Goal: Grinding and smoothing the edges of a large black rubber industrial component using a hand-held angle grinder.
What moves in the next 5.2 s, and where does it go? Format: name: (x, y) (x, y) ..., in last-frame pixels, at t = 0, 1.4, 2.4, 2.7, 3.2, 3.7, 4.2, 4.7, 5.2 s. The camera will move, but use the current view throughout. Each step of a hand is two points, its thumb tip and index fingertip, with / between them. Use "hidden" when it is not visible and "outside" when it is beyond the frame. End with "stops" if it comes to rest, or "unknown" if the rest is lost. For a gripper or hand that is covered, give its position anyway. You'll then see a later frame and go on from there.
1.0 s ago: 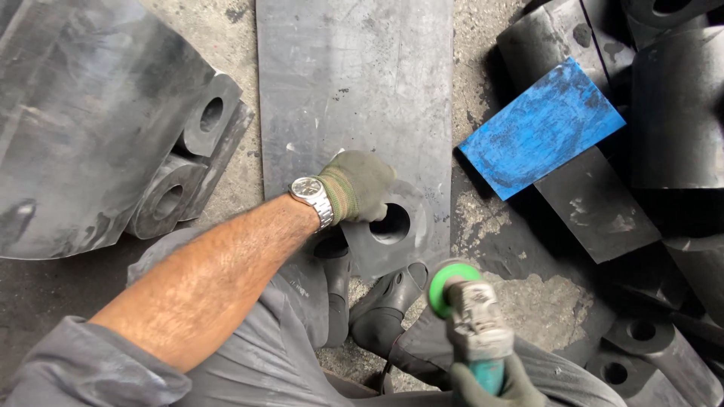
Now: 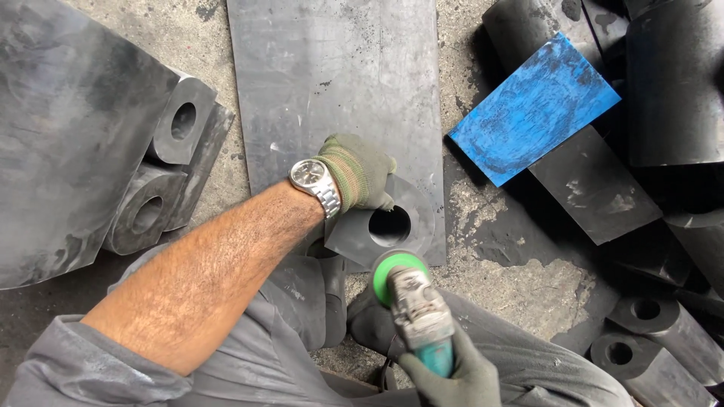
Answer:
angle grinder with green disc: (419, 313) (447, 301) (467, 312) (395, 319) (425, 315) (486, 311) (401, 328) (399, 328) (425, 314)
left hand: (389, 210)/(378, 178) (386, 208)/(377, 177) (387, 207)/(377, 176) (384, 207)/(376, 178) (384, 217)/(355, 185) (382, 207)/(370, 173) (391, 216)/(398, 189) (391, 204)/(396, 191) (374, 195)/(378, 193)
right hand: (404, 356)/(436, 305) (427, 345)/(459, 304) (442, 353)/(468, 321) (381, 367)/(415, 309) (410, 357)/(439, 307) (463, 357)/(488, 324) (388, 372)/(423, 312) (393, 373)/(425, 310) (414, 354)/(444, 303)

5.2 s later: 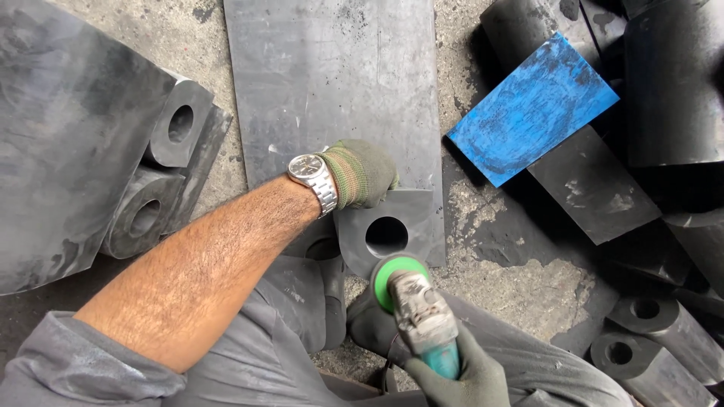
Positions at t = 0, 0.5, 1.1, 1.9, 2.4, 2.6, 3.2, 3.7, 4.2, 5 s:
angle grinder with green disc: (422, 317) (436, 308) (440, 274) (430, 332) (388, 343) (428, 327) (403, 339) (433, 335) (418, 323) (424, 301)
right hand: (411, 357)/(441, 305) (419, 347)/(448, 303) (423, 320)/(446, 287) (416, 374)/(447, 325) (381, 386)/(415, 325) (408, 370)/(441, 328) (389, 384)/(422, 330) (413, 377)/(449, 332) (395, 364)/(436, 313) (402, 341)/(442, 294)

